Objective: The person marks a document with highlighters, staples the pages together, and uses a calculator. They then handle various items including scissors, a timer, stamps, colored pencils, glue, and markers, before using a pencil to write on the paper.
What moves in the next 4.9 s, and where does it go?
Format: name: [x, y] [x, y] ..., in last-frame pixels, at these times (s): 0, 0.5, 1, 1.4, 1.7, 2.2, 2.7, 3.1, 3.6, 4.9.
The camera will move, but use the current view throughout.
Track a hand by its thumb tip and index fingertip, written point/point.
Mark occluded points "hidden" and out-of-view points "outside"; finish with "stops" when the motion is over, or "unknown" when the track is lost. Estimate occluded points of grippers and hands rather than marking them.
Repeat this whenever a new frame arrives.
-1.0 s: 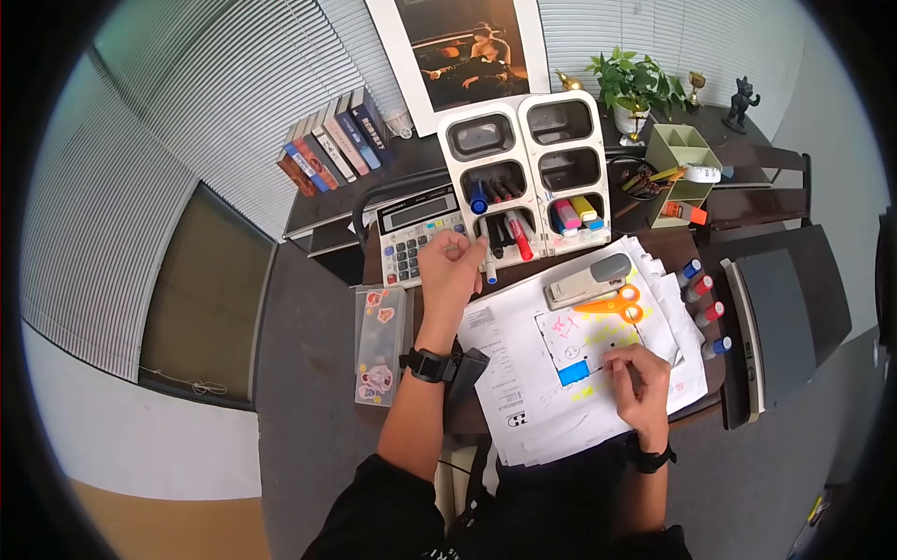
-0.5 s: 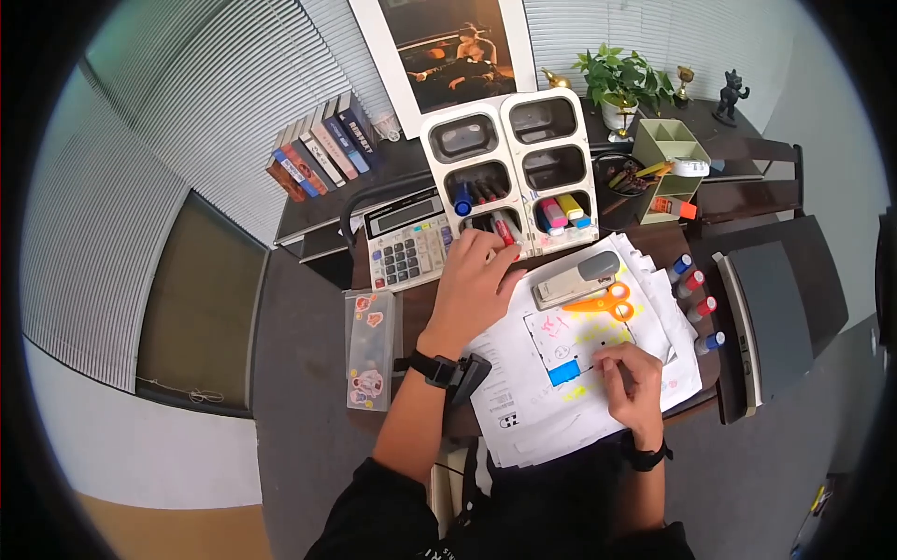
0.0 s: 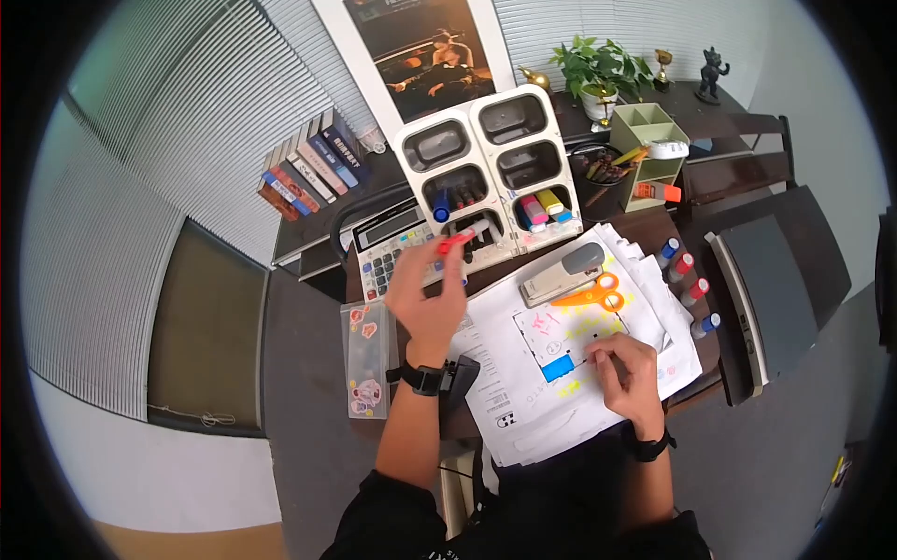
red and white marker: [468, 234] [463, 241] [466, 238] [561, 257] [605, 313] [609, 324] [636, 342] [653, 358] [770, 319] [733, 313]
red marker cap: [448, 245] [407, 249] [406, 245] [486, 256] [554, 296] [549, 308] [570, 342] [588, 362] [579, 320] [547, 292]
left hand: [453, 247]/[441, 237] [387, 247]/[393, 244] [388, 250]/[392, 240] [474, 268]/[480, 246] [547, 302]/[556, 284] [555, 321]/[562, 302] [581, 352]/[577, 351] [582, 356]/[571, 384] [570, 319]/[565, 348] [545, 302]/[559, 279]
right hand: [604, 356]/[594, 353] [606, 356]/[596, 352] [617, 357]/[602, 346] [616, 338]/[627, 303] [622, 336]/[631, 304] [627, 339]/[633, 317] [609, 343]/[598, 336] [616, 366]/[611, 353] [783, 316]/[747, 307] [743, 304]/[714, 297]

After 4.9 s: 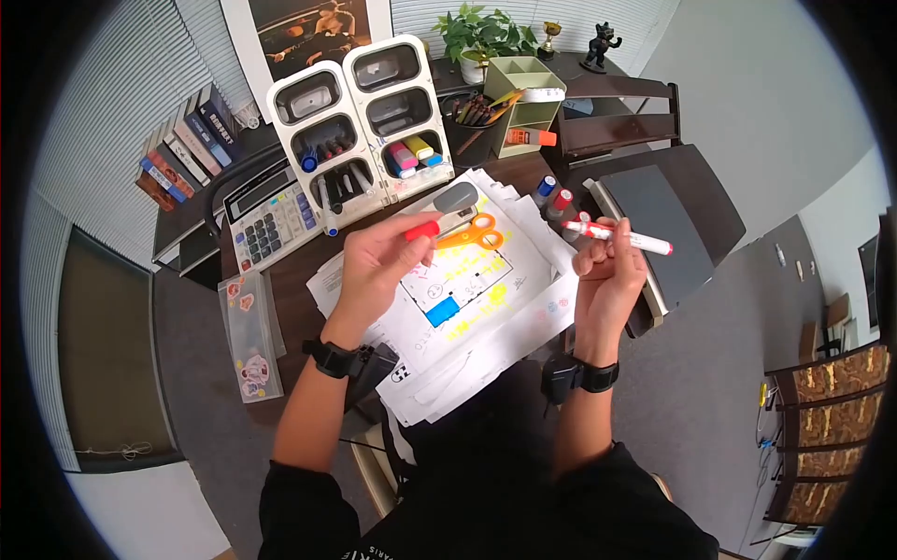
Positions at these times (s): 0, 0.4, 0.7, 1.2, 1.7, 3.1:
red and white marker: [621, 237] [558, 245] [555, 242] [489, 249] [527, 238] [522, 243]
red marker cap: [422, 231] [445, 250] [435, 240] [410, 221] [410, 221] [452, 254]
left hand: [421, 236]/[433, 214] [448, 260]/[450, 241] [438, 247]/[442, 232] [413, 229]/[416, 213] [412, 229]/[417, 213] [452, 266]/[456, 247]
right hand: [631, 222]/[599, 219] [551, 234]/[527, 231] [539, 235]/[521, 231] [461, 262]/[462, 257] [497, 239]/[492, 235] [492, 246]/[481, 239]

